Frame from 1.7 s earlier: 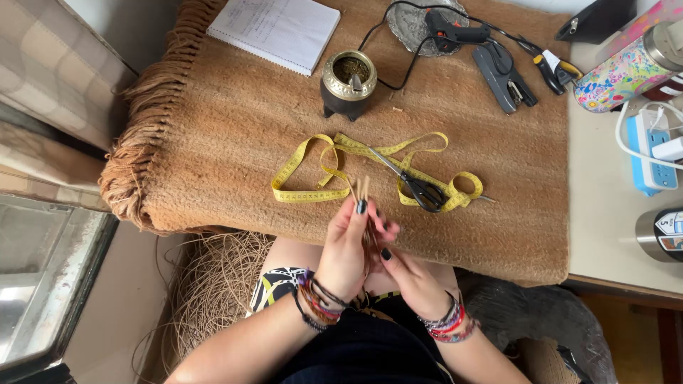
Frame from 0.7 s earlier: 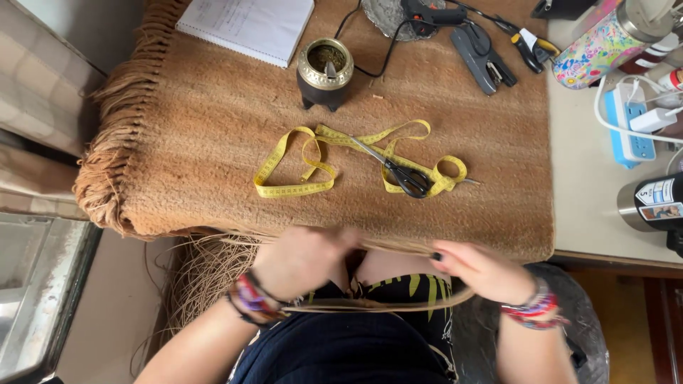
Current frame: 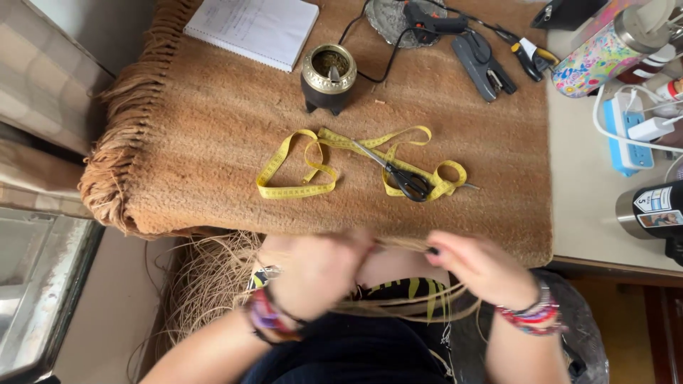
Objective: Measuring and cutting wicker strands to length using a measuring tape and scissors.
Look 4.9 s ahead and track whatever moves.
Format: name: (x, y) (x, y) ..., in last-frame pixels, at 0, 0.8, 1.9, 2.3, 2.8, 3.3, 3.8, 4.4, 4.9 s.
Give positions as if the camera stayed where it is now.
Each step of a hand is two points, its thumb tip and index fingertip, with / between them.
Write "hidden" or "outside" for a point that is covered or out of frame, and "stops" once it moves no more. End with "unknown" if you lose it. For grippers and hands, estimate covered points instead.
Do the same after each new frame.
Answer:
bundle of wicker strands: (400, 245) (404, 252) (383, 214) (406, 229) (409, 263) (394, 224) (403, 224) (407, 231) (406, 257)
left hand: (357, 250)/(362, 249) (389, 257)/(380, 253) (269, 244)/(310, 224) (323, 231)/(344, 221) (421, 282)/(413, 226) (300, 240)/(309, 221) (293, 213)/(294, 203) (328, 237)/(342, 223) (417, 267)/(395, 249)
right hand: (438, 256)/(428, 240) (432, 259)/(424, 248) (479, 253)/(468, 238) (477, 248)/(465, 231) (412, 260)/(419, 263) (490, 248)/(479, 240) (514, 253)/(497, 242) (477, 250)/(463, 240) (417, 256)/(403, 247)

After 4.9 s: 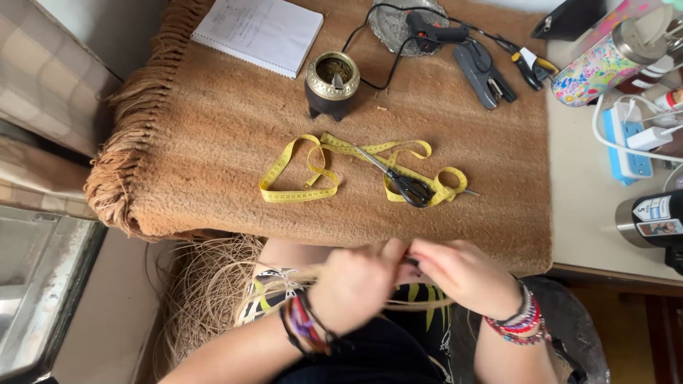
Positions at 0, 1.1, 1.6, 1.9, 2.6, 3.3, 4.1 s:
bundle of wicker strands: (406, 262) (393, 226) (415, 244) (398, 230) (385, 245) (379, 252) (390, 247)
left hand: (416, 272)/(395, 254) (304, 225)/(295, 222) (373, 248)/(363, 243) (332, 235)/(323, 231) (352, 249)/(342, 225) (365, 267)/(361, 227) (393, 252)/(379, 240)
right hand: (417, 261)/(403, 252) (488, 252)/(489, 259) (466, 256)/(456, 245) (468, 252)/(463, 248) (430, 252)/(423, 244) (412, 260)/(407, 260) (404, 235)/(398, 235)

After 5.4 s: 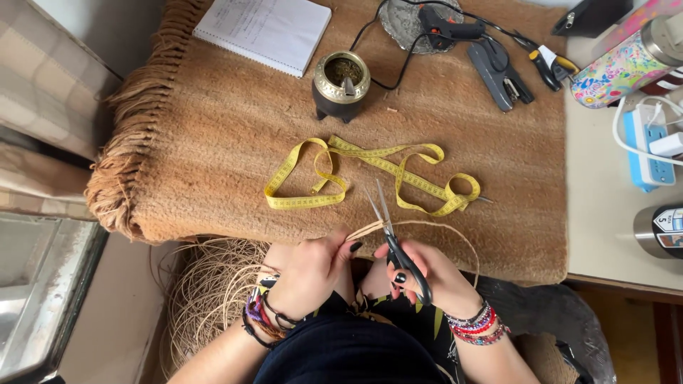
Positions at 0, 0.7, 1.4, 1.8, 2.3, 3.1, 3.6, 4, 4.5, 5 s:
bundle of wicker strands: (363, 231) (370, 238) (374, 240) (316, 238) (267, 320) stops
yellow measuring tape: (363, 157) (363, 157) (363, 157) (363, 157) (344, 155) (340, 162) (346, 159) stops
black-handled scissors: (397, 247) (415, 253) (399, 178) (399, 178) (399, 178) (399, 178) (399, 178) (399, 178) (393, 172) (393, 210)
single long wicker strand: (448, 227) (448, 227) (394, 236) (369, 240) (324, 238) (309, 218) (346, 217) (349, 217) (382, 216) (368, 198)
left hand: (354, 243)/(349, 251) (358, 252)/(358, 272) (366, 254)/(392, 238) (307, 228)/(277, 259) (315, 197)/(329, 189) (344, 219)/(337, 201) (356, 225)/(351, 224) (366, 232)/(357, 208) (358, 222)/(350, 206) (329, 215)/(320, 203)
right hand: (389, 274)/(378, 259) (411, 280)/(401, 274) (409, 218)/(391, 205) (399, 251)/(393, 265) (375, 254)/(367, 265) (377, 240)/(375, 241) (380, 245)/(383, 244) (380, 246)/(384, 249) (397, 186)/(401, 170) (394, 225)/(398, 213)

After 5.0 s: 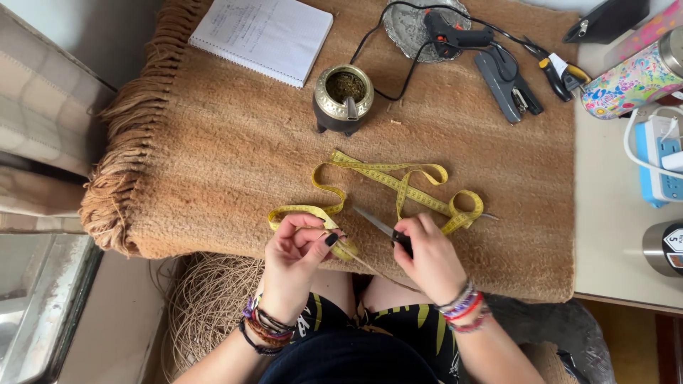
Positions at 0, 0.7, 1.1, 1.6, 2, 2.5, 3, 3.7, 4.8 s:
yellow measuring tape: (347, 181) (358, 220) (365, 236) (381, 237) (393, 246) (420, 214) (410, 236) (407, 221) (410, 209)
black-handled scissors: (397, 236) (414, 243) stops
single long wicker strand: (374, 271) (359, 247) (344, 234) (354, 230) (350, 233) (320, 238) (361, 226) (297, 251) (371, 209)
left hand: (330, 240)/(321, 226) (327, 231)/(311, 216) (263, 203)/(247, 199) (235, 201)/(220, 201) (212, 196)/(198, 200) (422, 274)/(413, 260) (328, 225)/(324, 232) (420, 261)/(403, 246) (341, 211)/(333, 217)
right hand: (397, 243)/(401, 231) (389, 264)/(375, 264) (420, 270)/(407, 280) (470, 269)/(460, 272) (480, 280)/(469, 277) (429, 265)/(421, 266) (477, 248)/(468, 247) (427, 247)/(419, 254) (474, 231)/(476, 209)

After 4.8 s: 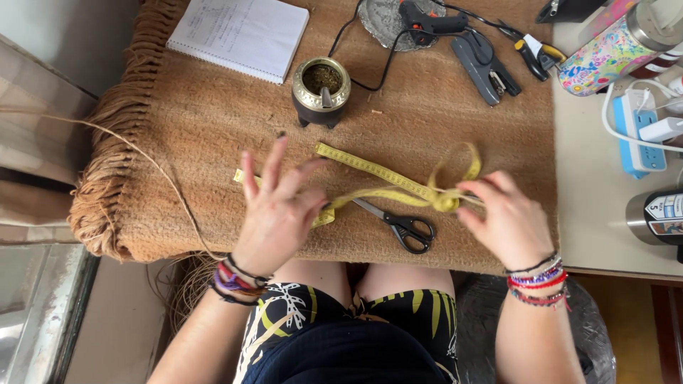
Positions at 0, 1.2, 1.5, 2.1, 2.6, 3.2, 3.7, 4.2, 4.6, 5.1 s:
yellow measuring tape: (395, 194) (382, 206) (325, 196) (397, 204) (394, 201) (401, 196) (348, 204) stops
single long wicker strand: (357, 196) (373, 195) (405, 224) (394, 195) (394, 193) (403, 184) (420, 228) (400, 247) (392, 262) (373, 232)
left hand: (326, 200)/(319, 206) (287, 192)/(287, 190) (405, 226)/(401, 212) (332, 195)/(330, 192) (330, 188)/(327, 189) (343, 187)/(344, 180) (417, 234)/(413, 243) (392, 258)/(397, 247) (390, 263)/(395, 257) (280, 196)/(284, 189)
right hand: (460, 212)/(461, 190) (463, 221)/(454, 221) (420, 222)/(412, 225) (470, 207)/(459, 201) (461, 202)/(455, 194) (467, 189)/(463, 183) (430, 228)/(420, 226) (410, 254)/(390, 251) (395, 272)/(386, 295) (465, 266)/(452, 268)

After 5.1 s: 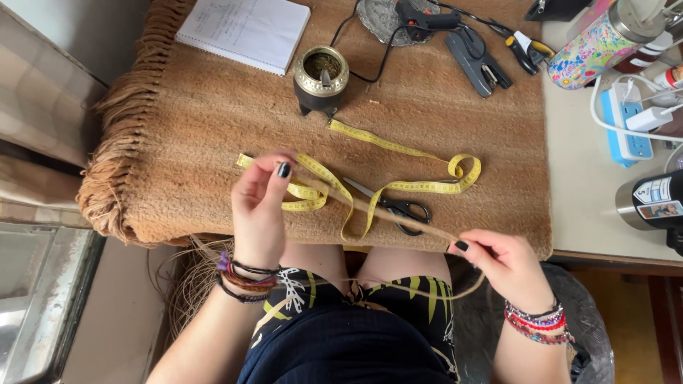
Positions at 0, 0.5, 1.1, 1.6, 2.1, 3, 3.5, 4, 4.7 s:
single long wicker strand: (374, 210) (400, 249) (392, 266) (391, 280) (378, 252) (402, 253) (391, 230) (374, 234) (403, 281)
left hand: (287, 169)/(291, 164) (316, 247)/(346, 243) (360, 264)/(358, 268) (394, 290)/(385, 277) (326, 271)/(309, 249) (385, 265)/(383, 262) (386, 237)/(406, 233) (339, 192)/(355, 195) (414, 286)/(416, 237)
right hand: (462, 246)/(450, 249) (463, 256)/(450, 254) (433, 268)/(419, 264) (405, 277)/(395, 278) (454, 260)/(445, 255) (421, 254)/(408, 252) (399, 236)/(397, 235) (395, 251)/(386, 263) (413, 267)/(414, 272)

